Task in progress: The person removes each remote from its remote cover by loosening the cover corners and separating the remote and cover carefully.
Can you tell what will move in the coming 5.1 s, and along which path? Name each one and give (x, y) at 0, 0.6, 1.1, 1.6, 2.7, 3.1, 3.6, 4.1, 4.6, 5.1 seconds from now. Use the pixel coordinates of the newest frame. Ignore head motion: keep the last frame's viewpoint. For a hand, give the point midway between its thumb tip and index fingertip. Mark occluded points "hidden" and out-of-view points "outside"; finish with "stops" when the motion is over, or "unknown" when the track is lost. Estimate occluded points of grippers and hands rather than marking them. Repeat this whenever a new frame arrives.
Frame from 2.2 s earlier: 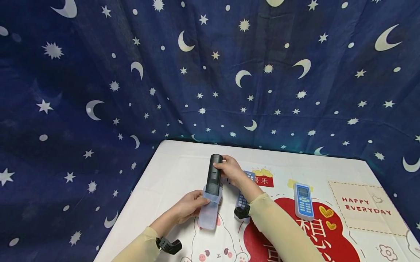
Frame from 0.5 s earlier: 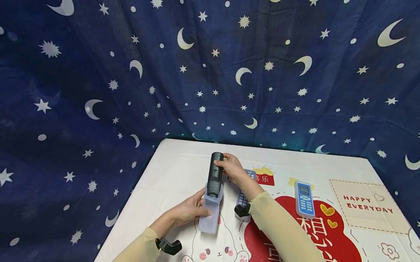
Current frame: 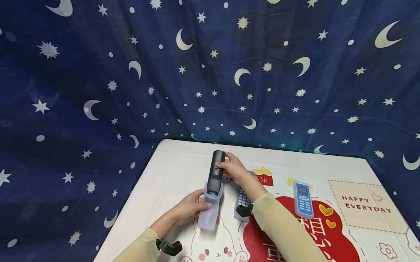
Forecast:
black remote with colored buttons: (216, 173) (215, 175) (217, 173) (217, 173) (219, 158) (220, 155) (202, 167) (198, 181) (196, 185) (195, 186)
translucent silicone remote cover: (209, 208) (209, 211) (208, 209) (208, 212) (198, 209) (184, 198) (175, 189) (175, 187) stops
left hand: (212, 199) (214, 201) (213, 199) (214, 203) (201, 203) (185, 190) (174, 181) (174, 178) stops
right hand: (219, 158) (219, 159) (221, 157) (220, 157) (225, 150) (223, 148) (203, 168) (198, 185) (195, 190) (194, 192)

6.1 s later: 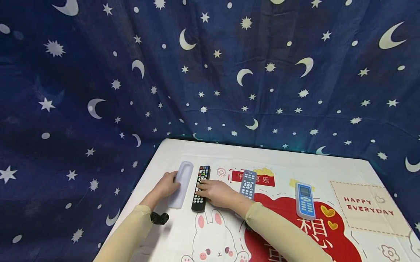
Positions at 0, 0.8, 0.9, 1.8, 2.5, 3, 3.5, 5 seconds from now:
black remote with white buttons: (247, 191) (247, 191) (247, 191) (247, 191) (247, 191) (250, 196) (250, 193) (256, 175)
translucent silicone remote cover: (247, 192) (247, 192) (247, 192) (247, 192) (247, 192) (251, 198) (251, 195) (257, 176)
left hand: (178, 178) (187, 169) (192, 169) (238, 188) (242, 189) (244, 191) (245, 189) (249, 172)
right hand: (201, 197) (217, 183) (221, 180) (258, 180) (259, 191) (256, 190) (255, 188) (258, 172)

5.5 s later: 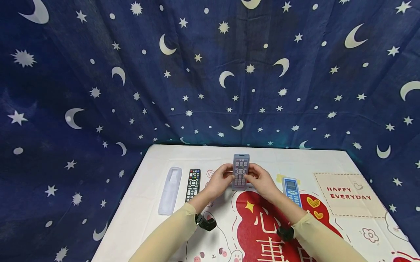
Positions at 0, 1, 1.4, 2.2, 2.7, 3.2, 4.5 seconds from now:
black remote with white buttons: (240, 172) (242, 192) (242, 204) (241, 186) (242, 180) stops
translucent silicone remote cover: (240, 173) (242, 192) (242, 206) (241, 187) (242, 181) stops
left hand: (237, 171) (237, 191) (240, 202) (238, 180) (240, 176) (243, 175) (244, 175)
right hand: (246, 171) (245, 192) (249, 195) (247, 183) (248, 177) (251, 171) (253, 164)

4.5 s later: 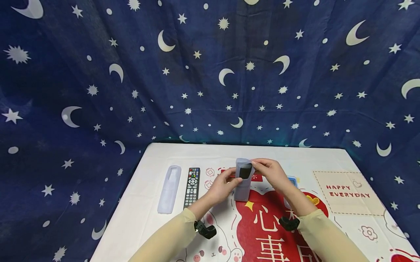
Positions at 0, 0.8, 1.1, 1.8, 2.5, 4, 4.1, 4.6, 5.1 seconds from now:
translucent silicone remote cover: (243, 181) (243, 182) (243, 182) (242, 182) (242, 182) (241, 188) stops
left hand: (244, 174) (244, 175) (244, 175) (238, 167) (236, 161) (235, 175) (237, 174) (246, 172) (248, 177)
right hand: (253, 163) (248, 167) (247, 163) (246, 167) (247, 168) (249, 160) stops

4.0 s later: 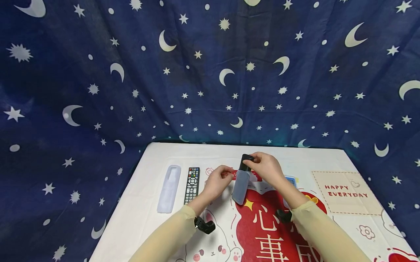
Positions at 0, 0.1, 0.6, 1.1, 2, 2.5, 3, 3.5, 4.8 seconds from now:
left hand: (234, 174) (237, 174) (246, 172) (248, 176) (232, 180) (232, 178) (234, 177) (233, 189) (248, 190)

